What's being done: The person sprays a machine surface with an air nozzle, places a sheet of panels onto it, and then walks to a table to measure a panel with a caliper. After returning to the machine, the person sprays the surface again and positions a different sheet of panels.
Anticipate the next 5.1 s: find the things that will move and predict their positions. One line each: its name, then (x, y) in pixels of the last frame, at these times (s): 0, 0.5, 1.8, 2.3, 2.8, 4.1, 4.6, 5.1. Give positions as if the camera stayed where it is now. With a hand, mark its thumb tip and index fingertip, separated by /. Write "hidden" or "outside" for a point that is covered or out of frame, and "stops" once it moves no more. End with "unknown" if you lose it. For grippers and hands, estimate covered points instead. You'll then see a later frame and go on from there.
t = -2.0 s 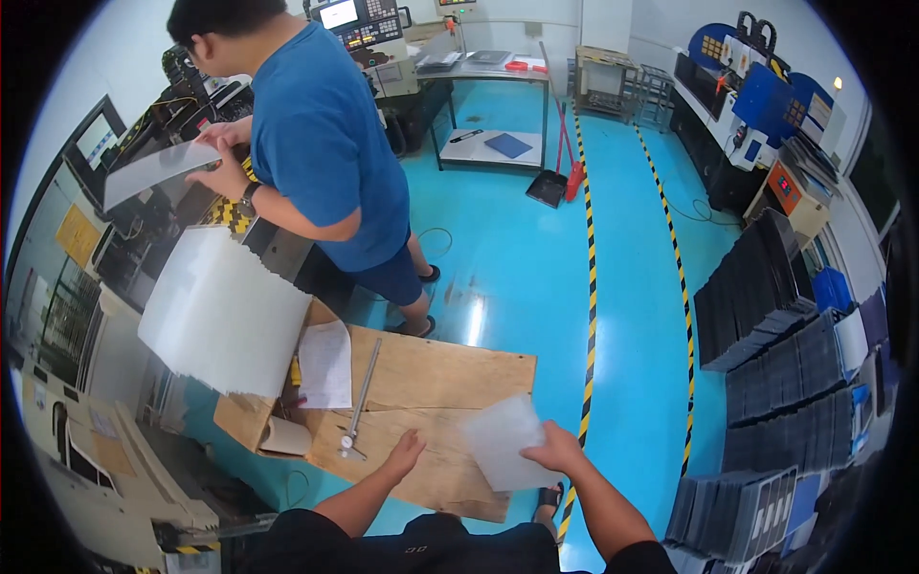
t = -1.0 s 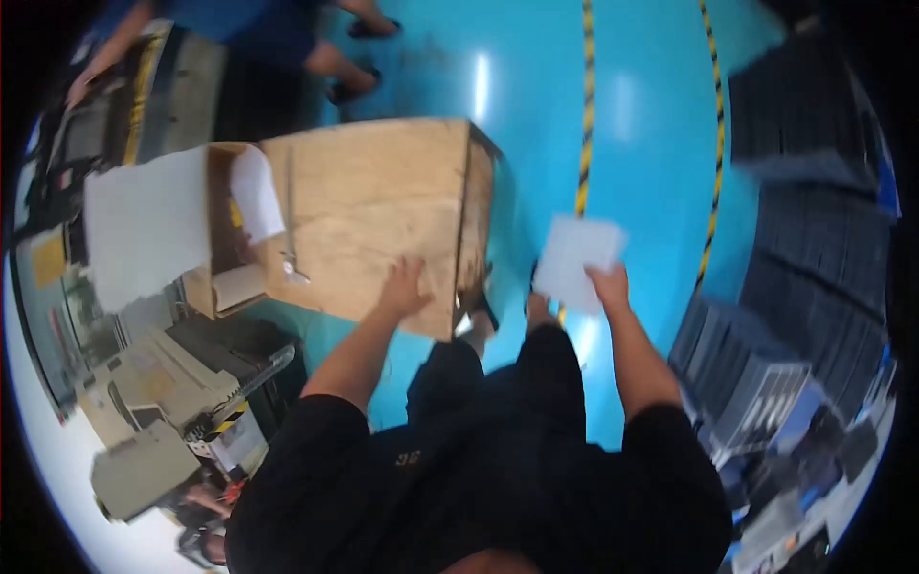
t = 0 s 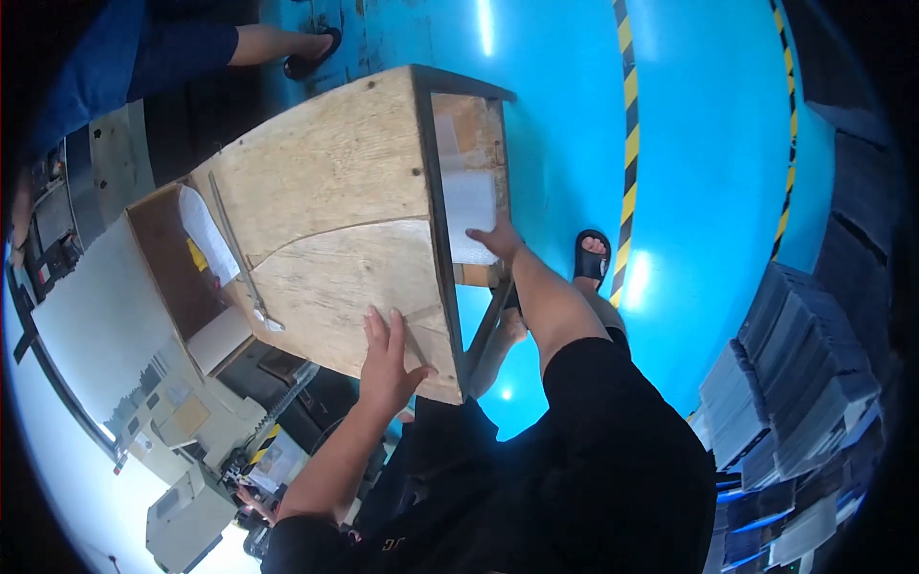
orange air blow gun: hidden hidden hidden (411, 564) (411, 564) (411, 564) (461, 550) (438, 569)
left hand: (427, 374)/(392, 311) (430, 394)/(394, 347) (567, 567)/(569, 560) (605, 545)/(608, 539) (555, 571)/(557, 568) outside/(464, 573) (461, 564)/(461, 562) outside
right hand: (465, 233)/(480, 215) (709, 383)/(728, 366) (510, 529)/(508, 514) (516, 568)/(516, 559) (503, 569)/(504, 562) (403, 570)/(404, 567) (440, 551)/(441, 549) outside

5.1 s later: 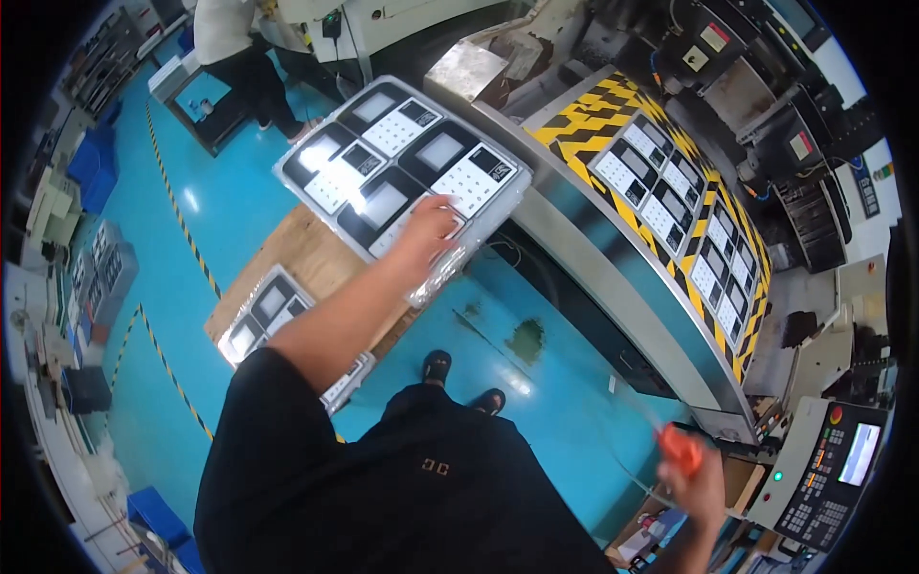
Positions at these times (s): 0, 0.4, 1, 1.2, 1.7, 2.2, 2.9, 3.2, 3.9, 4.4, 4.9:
orange air blow gun: (681, 449) (584, 435) (667, 462) (655, 470) (608, 409) (653, 186) (729, 296) (748, 352) (722, 338) (700, 304) (727, 257)
left hand: (470, 232)/(475, 222) (477, 289)/(485, 284) (539, 308)/(537, 289) (552, 292)/(546, 278) (537, 339)/(548, 334) (525, 306)/(528, 312) (550, 312)/(551, 318) (566, 309)/(562, 315) (506, 293)/(488, 299) (496, 290)/(482, 297) (486, 294)/(473, 301)
right hand: (652, 456)/(666, 440) (566, 451)/(584, 447) (666, 461)/(654, 464) (664, 473)/(655, 471) (633, 410)/(642, 413) (680, 186)/(698, 191) (750, 295)/(764, 298) (763, 351)/(770, 356) (734, 334)/(740, 342) (726, 312)/(730, 320) (733, 263)/(738, 271)

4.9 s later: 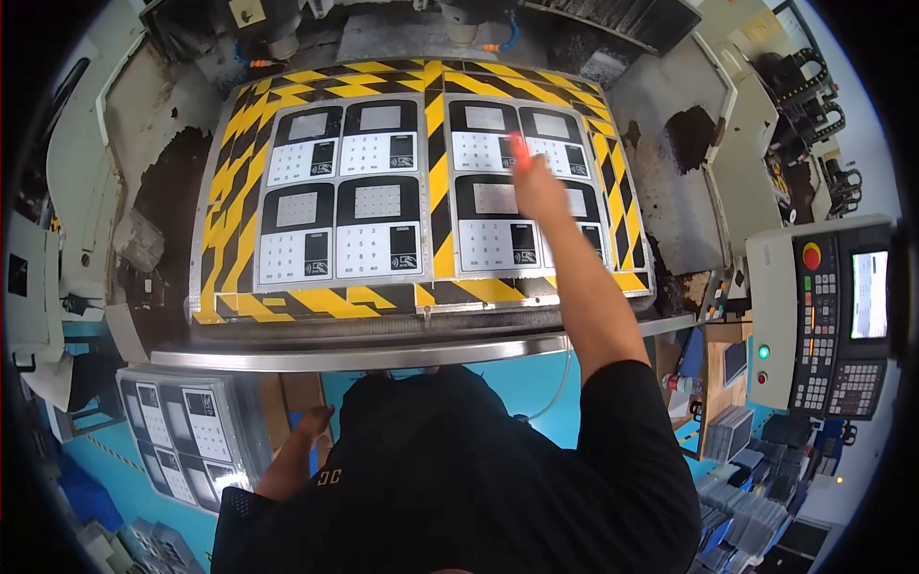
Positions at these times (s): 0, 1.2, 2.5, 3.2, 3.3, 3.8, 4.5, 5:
orange air blow gun: (520, 154) (327, 238) (657, 303) (677, 319) stops
sheet of four keypad panels: (520, 178) (520, 178) (520, 178) (520, 178) (520, 178) (526, 178) (355, 136) (345, 185)
sheet of four keypad panels: (339, 184) (339, 184) (339, 184) (339, 184) (339, 184) (339, 184) (347, 256) (351, 190)
left hand: (332, 406)/(333, 412) (331, 414)/(336, 417) (332, 404)/(332, 402) (388, 390)/(393, 382) (376, 376)/(397, 365) (259, 260)/(256, 268) (242, 239)/(266, 252) (264, 249)/(273, 242)
right hand: (523, 174)/(543, 171) (337, 252)/(359, 237) (655, 303)/(656, 296) (606, 230)/(613, 238) (603, 238)/(610, 250) (603, 235)/(607, 248) (485, 208)/(485, 196) (432, 244)/(435, 240)

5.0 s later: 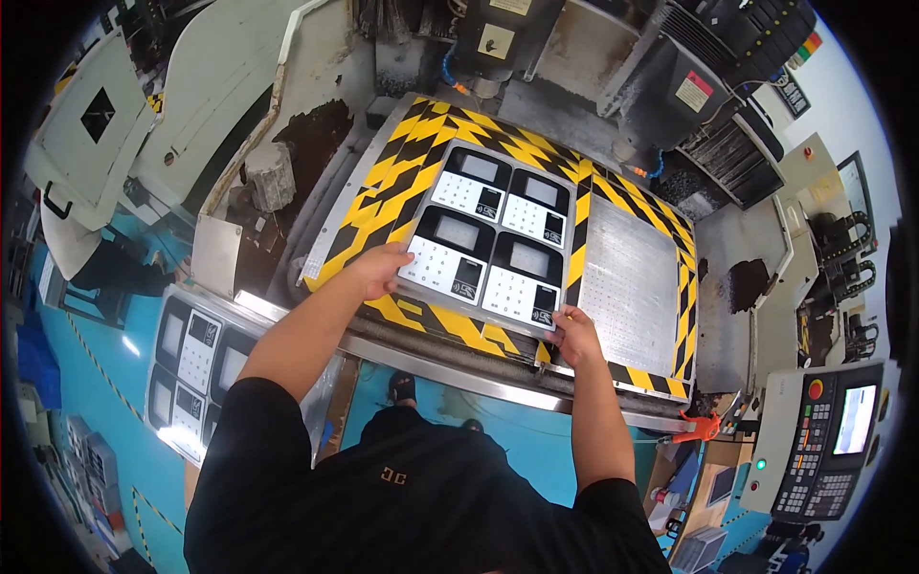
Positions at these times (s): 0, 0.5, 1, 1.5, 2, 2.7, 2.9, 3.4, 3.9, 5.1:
orange air blow gun: (701, 429) (701, 429) (710, 399) (274, 557) (354, 560) outside outside (603, 303) (482, 223) (653, 422)
sheet of four keypad panels: (495, 232) (422, 218) (139, 483) (186, 521) (268, 500) (256, 504) (256, 504) (256, 504) hidden hidden
sheet of four keypad panels: (492, 238) (430, 251) (174, 571) (189, 572) (265, 513) hidden hidden hidden hidden hidden
left hand: (412, 254)/(418, 251) (296, 291)/(289, 258) unknown
right hand: (555, 311)/(556, 309) (693, 361)/(707, 350) (690, 388)/(702, 379) (282, 561)/(288, 547) (375, 555)/(391, 545) outside/(490, 568) outside (598, 318)/(611, 321) (483, 245)/(493, 246) (653, 442)/(668, 444)

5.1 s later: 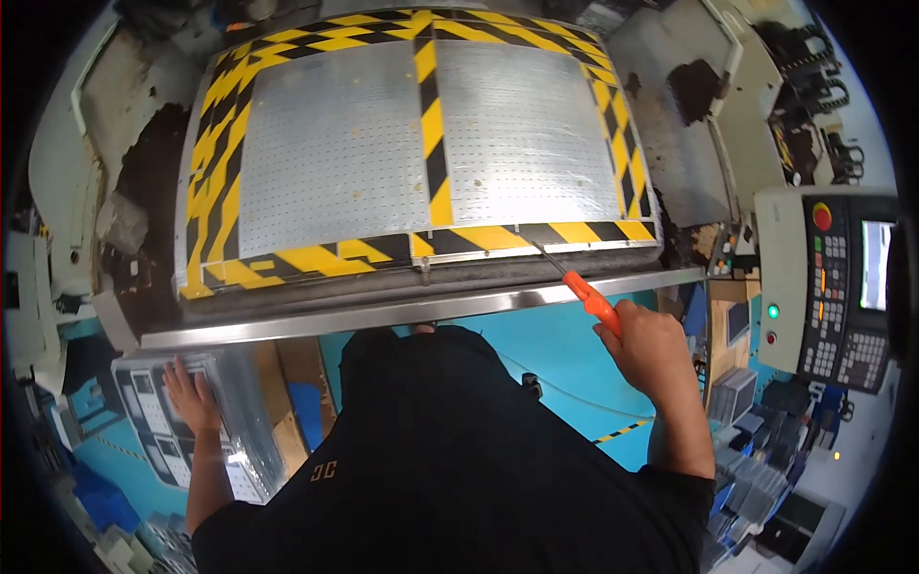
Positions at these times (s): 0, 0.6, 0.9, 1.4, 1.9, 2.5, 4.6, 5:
orange air blow gun: (592, 301) (520, 225) (470, 175) (469, 83) (616, 225) (582, 108) (647, 294) (647, 294)
sheet of four keypad panels: (165, 423) (165, 423) (165, 423) (165, 423) (165, 423) (165, 423) (191, 413) (186, 437)
left hand: (195, 375)/(176, 358) (195, 379)/(175, 362) (197, 376)/(176, 359) (199, 377)/(178, 360) (195, 374)/(176, 359) (197, 382)/(176, 366) (219, 478)/(228, 487) (218, 491)/(224, 493)
right hand: (602, 328)/(626, 325) (495, 276)/(519, 270) (479, 191)/(500, 193) (459, 110)/(479, 115) (618, 242)/(634, 246) (564, 133)/(579, 145) (506, 331)/(513, 325) (216, 340)/(219, 329)

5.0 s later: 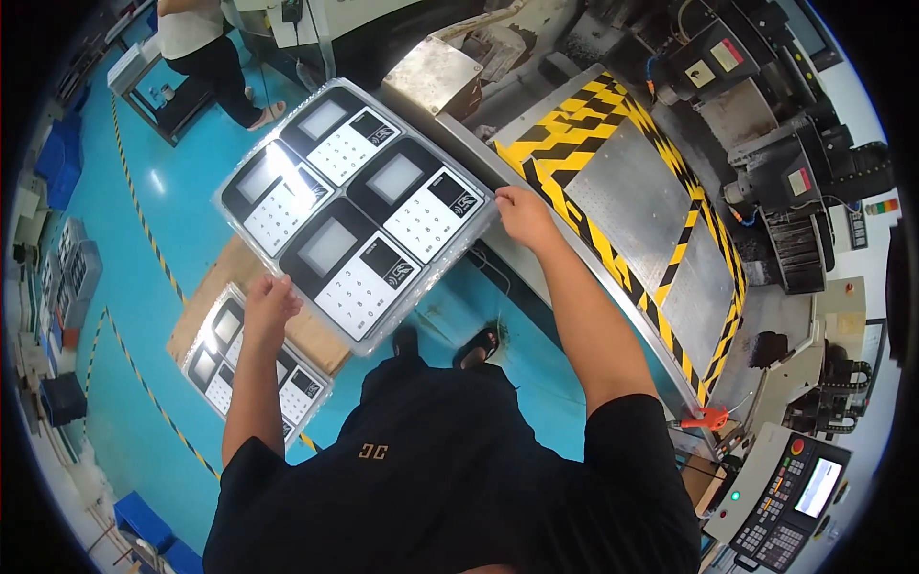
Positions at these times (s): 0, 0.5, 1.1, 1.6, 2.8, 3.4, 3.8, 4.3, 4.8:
sheet of four keypad panels: (352, 204) (340, 192) (517, 167) (625, 224) (652, 191) (645, 189) (636, 199) (646, 189) (647, 190)
sheet of four keypad panels: (356, 208) (349, 195) (497, 176) (707, 286) (705, 277) stops
left hand: (286, 275)/(285, 284) (288, 266)/(286, 244) (364, 225)/(377, 189) (548, 196)/(550, 185) (584, 161)/(592, 148) (557, 181)/(583, 169) unknown
right hand: (500, 199)/(498, 195) (493, 188)/(498, 190) (600, 243)/(589, 221) (734, 339)/(733, 332) (663, 268)/(662, 263) stops

